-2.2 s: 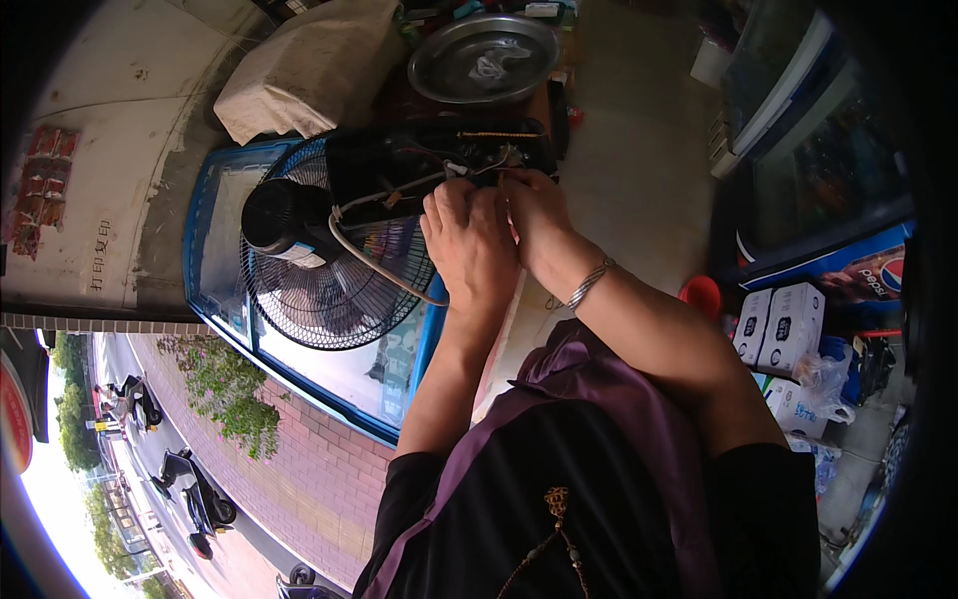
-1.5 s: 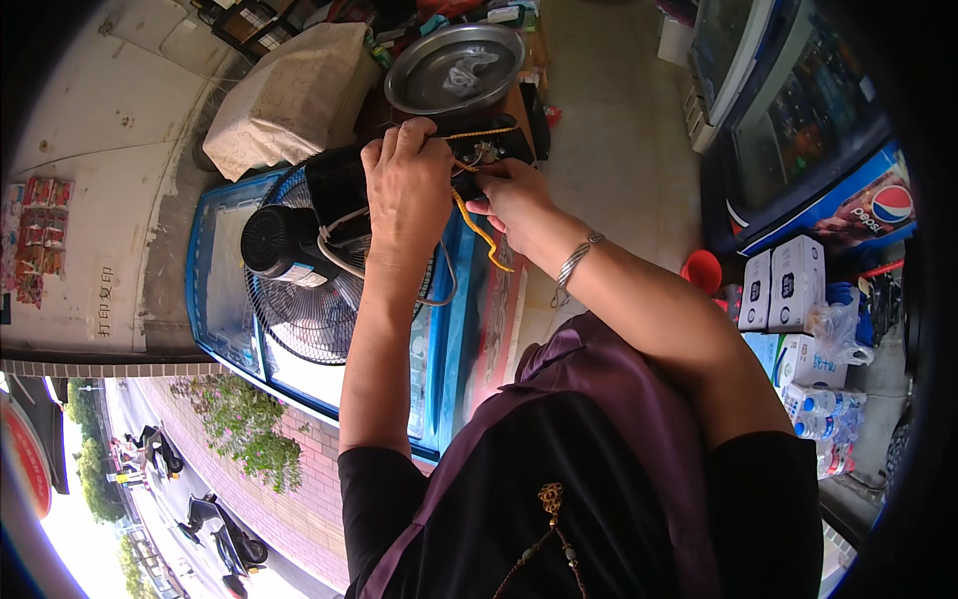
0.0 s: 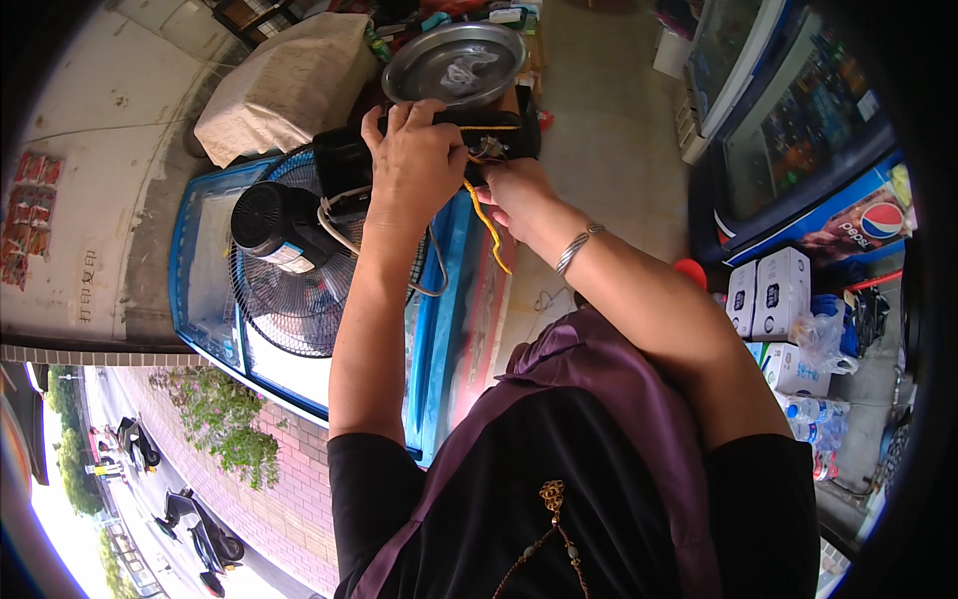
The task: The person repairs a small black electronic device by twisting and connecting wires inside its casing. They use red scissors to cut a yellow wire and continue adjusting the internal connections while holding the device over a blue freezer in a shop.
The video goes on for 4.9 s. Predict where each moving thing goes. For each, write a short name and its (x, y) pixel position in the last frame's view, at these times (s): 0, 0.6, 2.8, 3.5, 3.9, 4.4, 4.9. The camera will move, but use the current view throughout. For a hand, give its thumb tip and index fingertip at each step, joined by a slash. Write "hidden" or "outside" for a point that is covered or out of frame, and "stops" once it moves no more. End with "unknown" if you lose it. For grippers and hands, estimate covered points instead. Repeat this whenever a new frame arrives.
yellow cord: (481, 213) (488, 206) (481, 206) (478, 202) (484, 206) (481, 198) (497, 200)

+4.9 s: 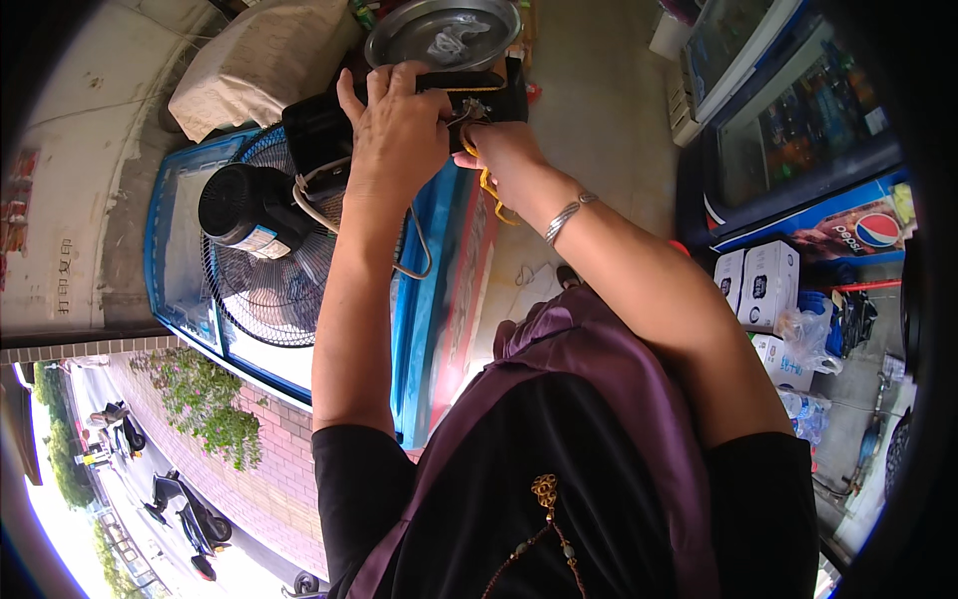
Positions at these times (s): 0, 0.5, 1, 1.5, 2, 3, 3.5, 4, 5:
yellow cord: (484, 175) (480, 180) (482, 183) (453, 139) (479, 158) (479, 152) (472, 156) (471, 161) (514, 156)
left hand: (435, 121)/(443, 109) (430, 122)/(441, 114) (429, 119)/(439, 110) (392, 78)/(405, 64) stops
right hand: (467, 124)/(459, 131) (462, 132)/(456, 137) (459, 133)/(453, 143) (448, 125)/(446, 133) (448, 109)/(443, 115) (451, 111)/(449, 119) (444, 112)/(442, 116) (447, 112)/(445, 122) (486, 93)/(485, 98)

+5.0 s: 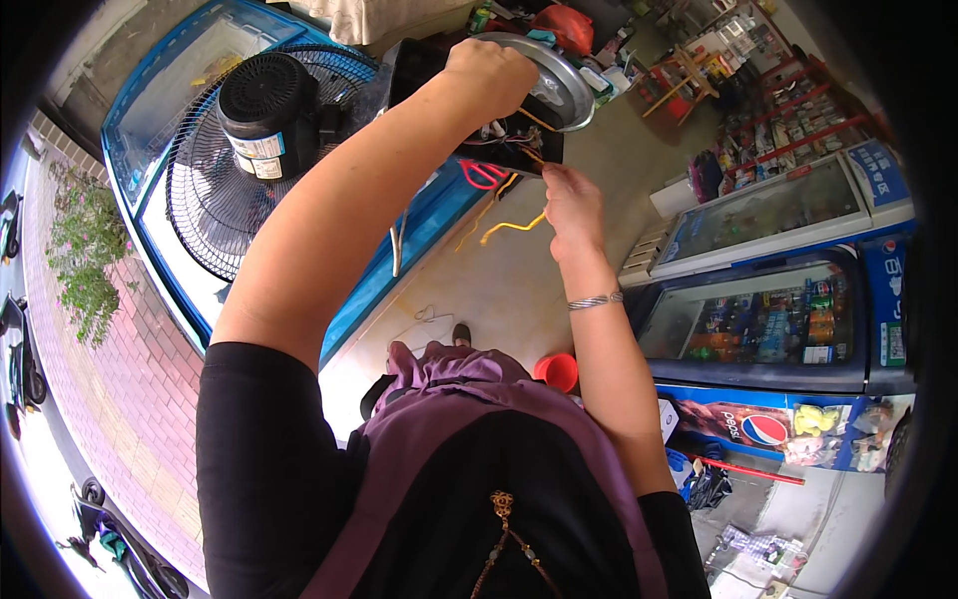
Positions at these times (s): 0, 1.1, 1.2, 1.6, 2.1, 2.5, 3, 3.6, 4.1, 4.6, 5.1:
yellow cord: (527, 225) (543, 232) (531, 227) (525, 239) (516, 255) (534, 237) (549, 233) (548, 244) (526, 241) (526, 170) (523, 195)
left hand: (503, 89)/(511, 87) (508, 90)/(514, 86) (503, 88)/(515, 86) (506, 89)/(516, 86) (507, 90)/(517, 87) (502, 88)/(518, 84) (498, 83)/(515, 82) (497, 82)/(514, 81) (495, 88)/(514, 84) (487, 90)/(506, 87) (479, 89)/(500, 84)
right hand: (546, 164)/(540, 165) (545, 165)/(544, 167) (541, 166)/(541, 167) (541, 172)/(540, 162) (538, 181)/(531, 162) (552, 182)/(545, 166) (561, 164)/(547, 159) (562, 168)/(549, 164) (545, 192)/(537, 177) (540, 200)/(535, 174) (523, 199)/(517, 156)

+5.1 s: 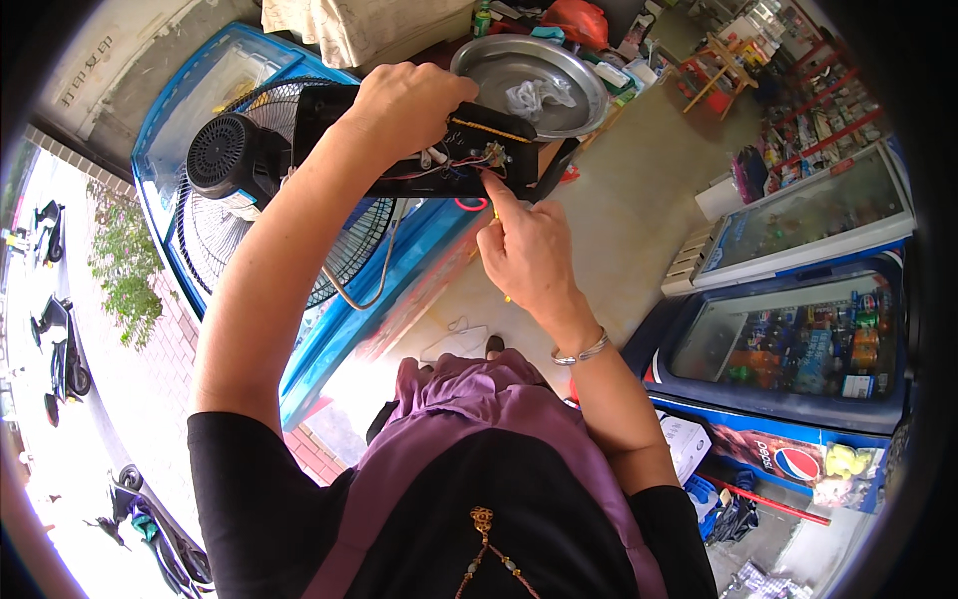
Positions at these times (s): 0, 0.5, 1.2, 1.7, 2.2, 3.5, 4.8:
black wall fan with open base casing: (428, 153) (427, 155) (435, 139) (434, 139) (431, 140) (461, 151) (467, 147)
yellow cord: (495, 220) (501, 199) (497, 225) (493, 168) hidden hidden (495, 239)
left hand: (438, 108)/(463, 98) (445, 99)/(464, 94) (448, 105)/(473, 91) (452, 100)/(471, 93) (454, 101)/(471, 94) (458, 121)/(466, 112) (462, 113)/(472, 103)
right hand: (497, 224)/(485, 177) (499, 206)/(495, 183) (509, 178)/(520, 185) (492, 167)/(490, 168) (493, 162)/(493, 166) (498, 159)/(499, 161) (500, 158)/(502, 161)

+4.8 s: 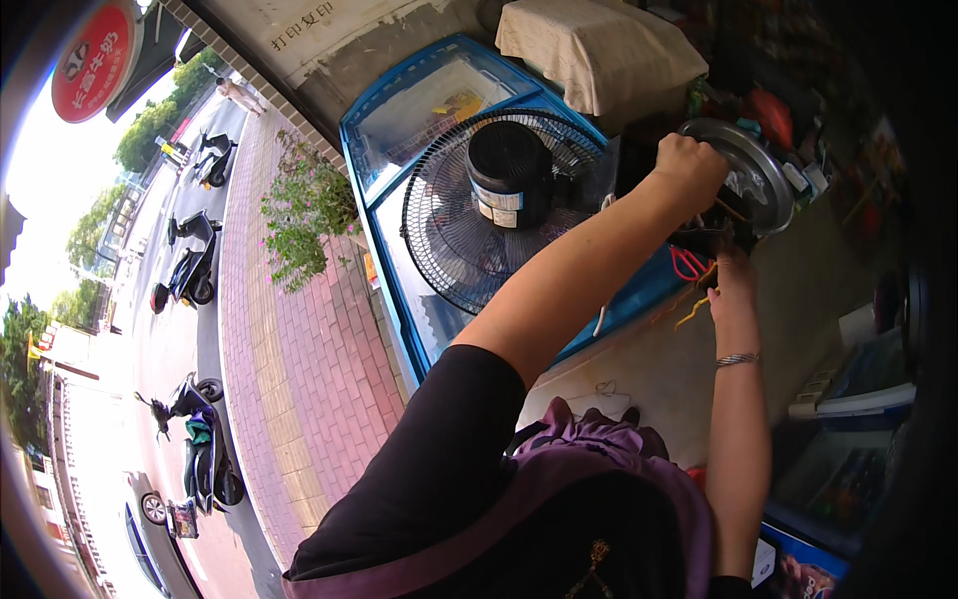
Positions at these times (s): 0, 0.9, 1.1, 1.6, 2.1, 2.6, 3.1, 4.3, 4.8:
black wall fan with open base casing: (696, 222) (668, 205) stops
left hand: (698, 191)/(705, 184) (695, 178)/(706, 172) (694, 175)/(705, 171) (692, 174)/(702, 170) (696, 171)/(705, 171) (690, 179)/(706, 169) stops

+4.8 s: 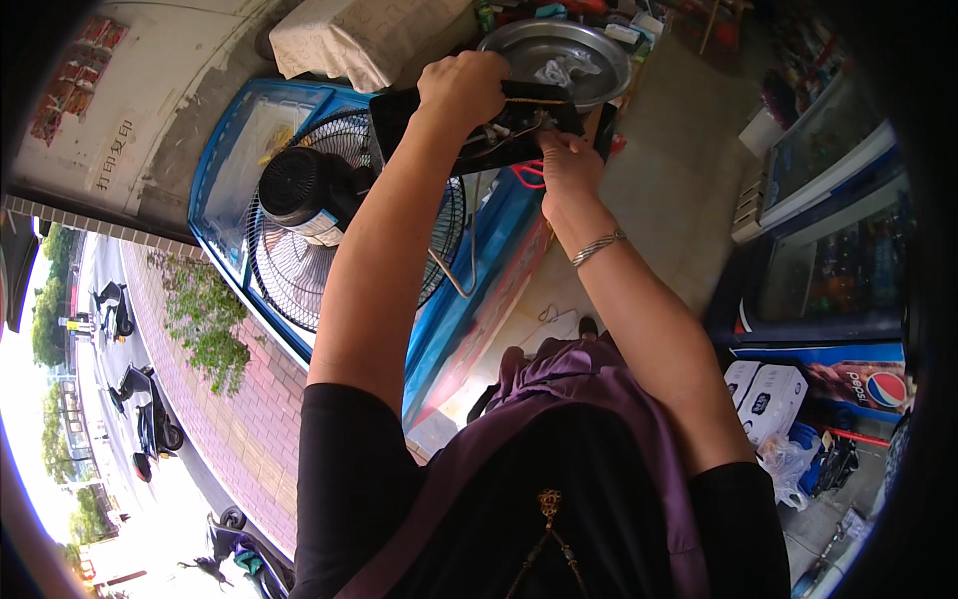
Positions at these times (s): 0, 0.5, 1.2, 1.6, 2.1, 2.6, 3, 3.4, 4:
black wall fan with open base casing: (481, 132) (482, 132) (481, 126) (484, 127) (487, 128) (481, 132) (488, 128) (476, 125) (450, 121)
yellow cord: hidden hidden (568, 223) (568, 202) (564, 200) (560, 194) (566, 192) (564, 193) (558, 196)
left hand: (490, 94)/(501, 79) (489, 93)/(502, 79) (491, 92)/(502, 80) (492, 90)/(504, 77) (493, 91)/(503, 79) (489, 93)/(497, 80) (495, 90)/(503, 78) (491, 78)/(503, 59) (358, 107)/(338, 87)
right hand: (537, 131)/(539, 136) (535, 133)/(535, 136) (528, 133)/(529, 135) (537, 137)/(539, 138) (535, 138)/(533, 131) (550, 148)/(550, 145) (539, 143)/(538, 138) (538, 137)/(536, 135) (514, 133)/(510, 130)

